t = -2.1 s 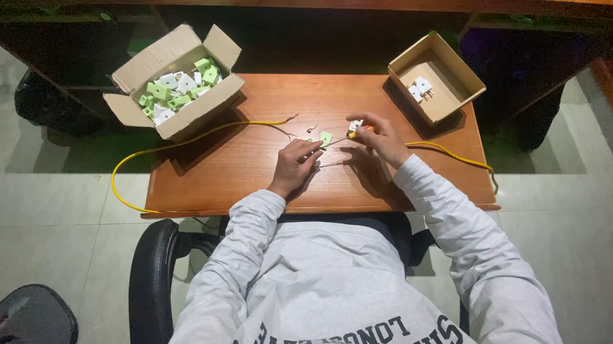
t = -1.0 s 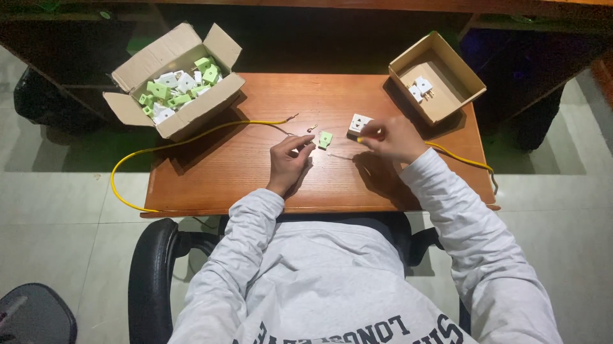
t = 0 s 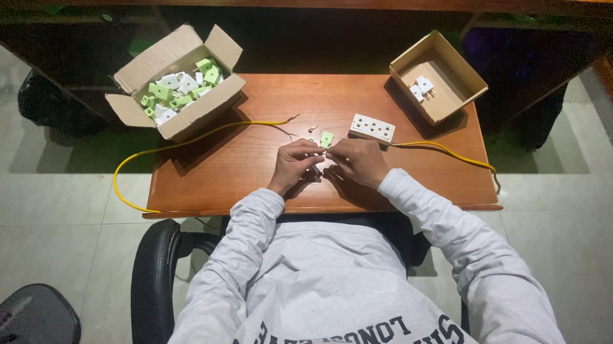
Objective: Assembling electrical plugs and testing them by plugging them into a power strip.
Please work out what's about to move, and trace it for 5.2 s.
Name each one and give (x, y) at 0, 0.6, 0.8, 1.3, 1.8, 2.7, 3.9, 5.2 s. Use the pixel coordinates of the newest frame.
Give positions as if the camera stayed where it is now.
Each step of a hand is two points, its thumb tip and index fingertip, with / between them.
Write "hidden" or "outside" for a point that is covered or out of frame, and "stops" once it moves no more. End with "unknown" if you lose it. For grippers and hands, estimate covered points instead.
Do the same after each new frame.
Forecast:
left hand: (327, 160)/(326, 150) (294, 122)/(294, 119) (305, 133)/(302, 131) (318, 149)/(321, 146) (324, 154)/(324, 150) (324, 157)/(324, 152) stops
right hand: (332, 155)/(328, 155) (339, 145)/(337, 145) (339, 144)/(338, 144) (337, 150)/(335, 151) (336, 153)/(336, 154) (335, 154)/(333, 157) (338, 153)/(334, 155) (355, 168)/(351, 153)

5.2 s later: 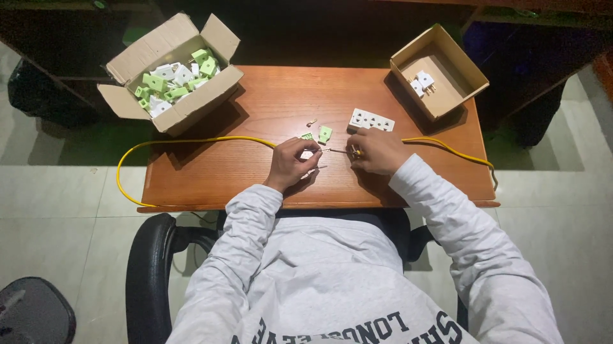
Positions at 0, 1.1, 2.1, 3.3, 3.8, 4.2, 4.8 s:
yellow-handled screwdriver: (351, 152) hidden (337, 141) (335, 144) (328, 146) stops
right hand: (353, 164)/(350, 148) (351, 141)/(338, 138) (338, 140)/(332, 136) (334, 142)/(348, 133) (327, 148)/(335, 143) (323, 146)/(335, 141) (331, 146)/(339, 143)

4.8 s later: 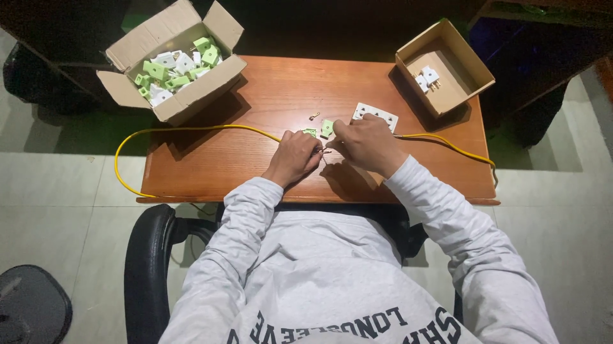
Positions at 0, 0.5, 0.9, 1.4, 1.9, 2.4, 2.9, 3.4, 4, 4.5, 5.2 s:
right hand: (334, 140)/(342, 137) (333, 141)/(344, 137) (330, 144)/(338, 134) (329, 138)/(343, 136) (325, 137)/(333, 132) (321, 140)/(334, 136) (323, 140)/(331, 135) (321, 139)/(333, 134) (324, 135)/(335, 133) (325, 138)/(333, 133) (324, 143)/(334, 135)

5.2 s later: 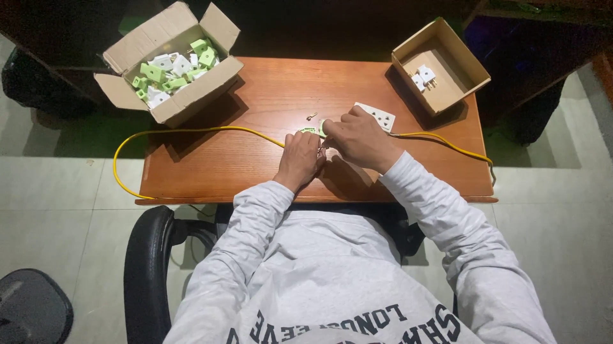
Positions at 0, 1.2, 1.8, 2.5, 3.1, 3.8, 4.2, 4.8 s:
left hand: (327, 152)/(316, 148) (325, 150)/(322, 147) (320, 153)/(321, 148) (318, 152)/(323, 140) (313, 148)/(318, 146) stops
right hand: (321, 143)/(331, 135) (324, 143)/(335, 135) (322, 145)/(331, 136) (337, 133)/(341, 121) (351, 147)/(354, 140) (334, 133)/(331, 129) (316, 121)/(311, 117) (321, 117)/(320, 116)

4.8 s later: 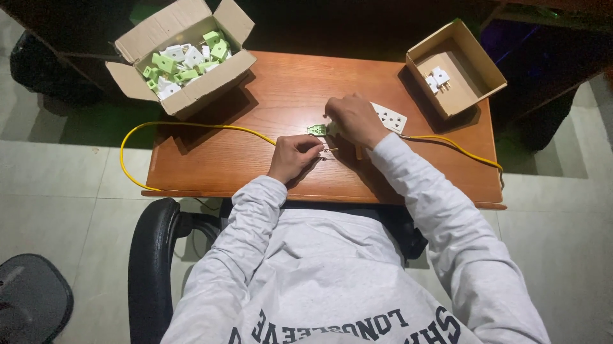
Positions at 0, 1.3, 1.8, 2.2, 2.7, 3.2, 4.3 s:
yellow-handled screwdriver: (357, 145) (357, 145) (357, 145) (357, 145) (357, 145) (357, 145) (362, 116)
brass plug pin: (325, 116) (331, 137) (330, 138) (329, 138) (329, 141) stops
right hand: (332, 115)/(331, 114) (335, 139)/(332, 133) (335, 139)/(331, 135) (334, 138)/(331, 134) (330, 142)/(329, 137) (331, 142)/(330, 136) (373, 113)/(365, 112)

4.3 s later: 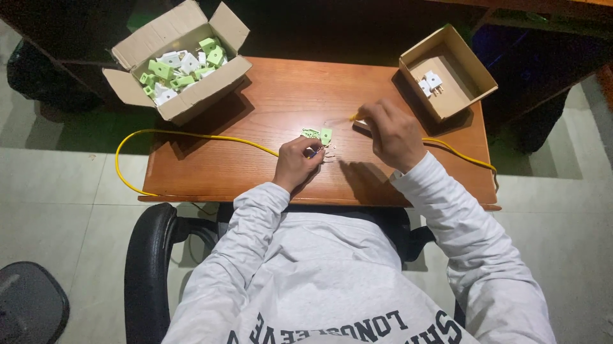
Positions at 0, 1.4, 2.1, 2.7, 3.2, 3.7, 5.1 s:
yellow-handled screwdriver: (352, 118) (336, 143) (334, 145) (335, 143) (335, 141) (333, 140) hidden
right hand: (367, 116)/(359, 115) (338, 141)/(337, 138) (335, 145)/(342, 142) (336, 147)/(345, 136) (333, 140)/(342, 136) (331, 140)/(339, 135) (321, 146)/(325, 139)

